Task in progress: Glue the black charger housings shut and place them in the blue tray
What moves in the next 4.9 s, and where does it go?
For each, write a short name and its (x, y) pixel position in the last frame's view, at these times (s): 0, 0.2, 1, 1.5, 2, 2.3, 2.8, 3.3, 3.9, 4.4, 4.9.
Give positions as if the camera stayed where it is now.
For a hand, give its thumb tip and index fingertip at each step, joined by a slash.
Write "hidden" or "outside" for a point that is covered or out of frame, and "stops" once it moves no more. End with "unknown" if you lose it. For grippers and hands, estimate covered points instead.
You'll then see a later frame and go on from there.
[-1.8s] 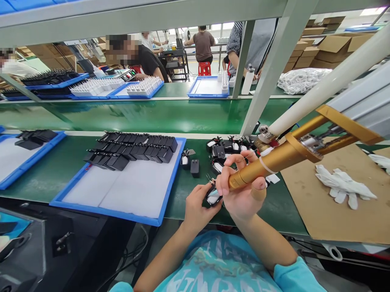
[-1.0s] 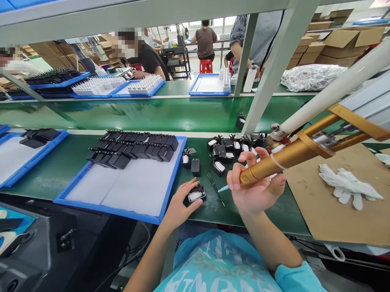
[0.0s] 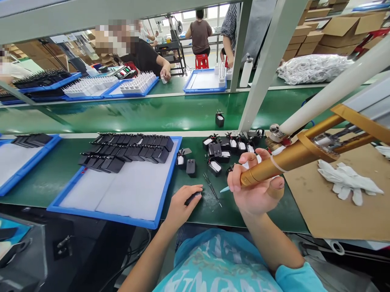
gold glue dispenser: (302, 151) (304, 152) (300, 150) (290, 159) (297, 151) (303, 148) (304, 151) (302, 150) (298, 150) (292, 151) (294, 152)
black charger housing: (193, 197) (196, 197) (191, 198) (148, 181) (104, 161) (119, 166) stops
black charger housing: (219, 119) (219, 119) (219, 119) (219, 119) (219, 119) (219, 119) (176, 109) (194, 201) (192, 201) (201, 209) (201, 204)
left hand: (198, 195)/(202, 190) (202, 199)/(203, 188) (185, 182)/(197, 181) (151, 180)/(146, 169) (126, 156)/(116, 143) (177, 126)/(167, 108) (183, 126)/(179, 107) (191, 211)/(209, 189) (196, 201)/(196, 190) (205, 212)/(199, 197) (208, 205)/(204, 193)
right hand: (284, 176)/(259, 152) (287, 177)/(260, 152) (284, 175)/(259, 158) (284, 177)/(265, 151) (281, 173)/(263, 149) (284, 175)/(265, 151) (279, 177)/(265, 153) (276, 178)/(267, 156) (272, 174)/(257, 151) (266, 175)/(244, 151) (274, 181)/(243, 158)

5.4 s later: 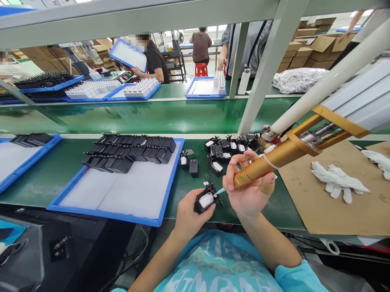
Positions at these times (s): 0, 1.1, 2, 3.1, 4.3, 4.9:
gold glue dispenser: (289, 149) (279, 151) (291, 144) (307, 140) (312, 144) (348, 134)
black charger housing: (205, 200) (209, 195) (200, 194) stops
left hand: (210, 203)/(207, 193) (213, 199)/(210, 187) (205, 193)/(206, 188) (193, 177)/(203, 178) (203, 190)/(199, 180) (200, 195)/(200, 173)
right hand: (275, 171)/(246, 157) (274, 175)/(245, 154) (278, 169)/(253, 152) (286, 169)/(267, 150) (283, 171)/(279, 158) (304, 156)/(304, 151)

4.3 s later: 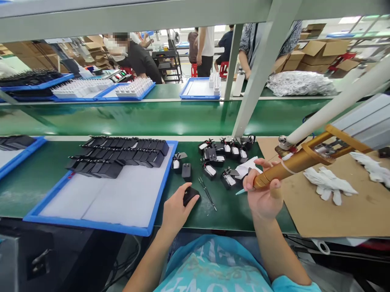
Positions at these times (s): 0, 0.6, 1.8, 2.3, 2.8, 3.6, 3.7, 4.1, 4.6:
gold glue dispenser: (303, 159) (339, 142) (248, 127) stops
black charger housing: (190, 196) (192, 198) (198, 207) (189, 206) (192, 209) stops
left hand: (195, 196)/(192, 184) (193, 201)/(193, 178) (183, 197)/(188, 191) (167, 196)/(174, 192) (166, 199)/(174, 191) (197, 224)/(187, 195) stops
right hand: (275, 178)/(271, 164) (297, 161)/(297, 155) (196, 213)/(193, 204) (195, 212)/(188, 205) (197, 216)/(189, 208) (191, 220)/(188, 203) (192, 219)/(186, 204) (197, 218)/(180, 218) (192, 219)/(195, 194)

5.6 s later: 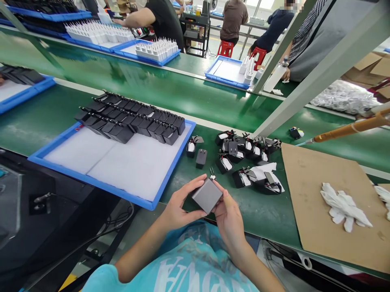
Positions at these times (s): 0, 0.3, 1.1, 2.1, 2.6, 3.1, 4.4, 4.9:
black charger housing: (207, 195) (207, 197) (201, 192) (211, 195) (209, 193) (183, 185) hidden hidden
black charger with yellow insides: (296, 133) (296, 133) (296, 133) (296, 133) (296, 133) (296, 133) (218, 104) (263, 115)
left hand: (204, 214)/(202, 182) (203, 215)/(202, 183) (209, 198)/(202, 180) (216, 204)/(213, 178) (213, 202)/(210, 182) (187, 188)/(184, 168) unknown
right hand: (224, 190)/(212, 181) (224, 193)/(214, 183) (216, 194)/(210, 184) (214, 190)/(203, 197) (211, 191)/(201, 196) (184, 192)/(187, 178) (212, 107)/(213, 103) (247, 118)/(242, 106)

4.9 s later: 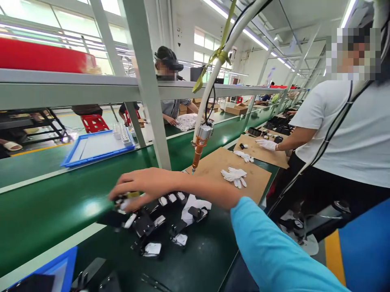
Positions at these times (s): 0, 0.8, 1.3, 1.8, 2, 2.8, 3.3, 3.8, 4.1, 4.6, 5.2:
gold glue dispenser: (200, 145) (200, 145) (200, 144) (211, 155) (222, 169) (213, 205) (193, 213) (184, 217) (183, 219) (184, 222) (175, 234)
black charger with yellow insides: (119, 213) (227, 159) (230, 164) stops
right hand: (123, 207)/(110, 200) (224, 154)/(224, 151) (198, 157)/(195, 149) (206, 170)/(209, 163) (217, 180)/(217, 176) (208, 230)/(200, 221) (186, 241)/(172, 222) (176, 244)/(165, 227) (175, 248)/(164, 227) (179, 249)/(165, 227) (170, 270)/(153, 240)

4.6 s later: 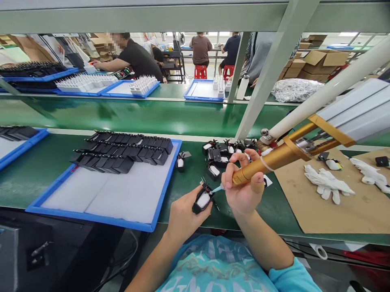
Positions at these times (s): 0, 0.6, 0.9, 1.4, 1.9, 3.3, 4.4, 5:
gold glue dispenser: (285, 152) (283, 151) (284, 153) (288, 151) (291, 154) (288, 155) (293, 154) (291, 154)
black charger housing: (202, 200) (210, 191) (210, 191) (195, 190) (193, 191) (184, 189) (187, 197) (182, 195)
left hand: (207, 201)/(205, 185) (217, 194)/(211, 177) (218, 193)/(207, 172) (200, 193)/(196, 182) (198, 183)/(200, 177) (176, 170)/(186, 177) (181, 174)/(188, 183) (172, 176)/(183, 185)
right hand: (259, 170)/(247, 153) (251, 173)/(239, 153) (252, 174)/(238, 163) (271, 170)/(254, 148) (278, 171)/(262, 151) (280, 171)/(263, 157) (279, 169)/(264, 158) (278, 169)/(266, 155)

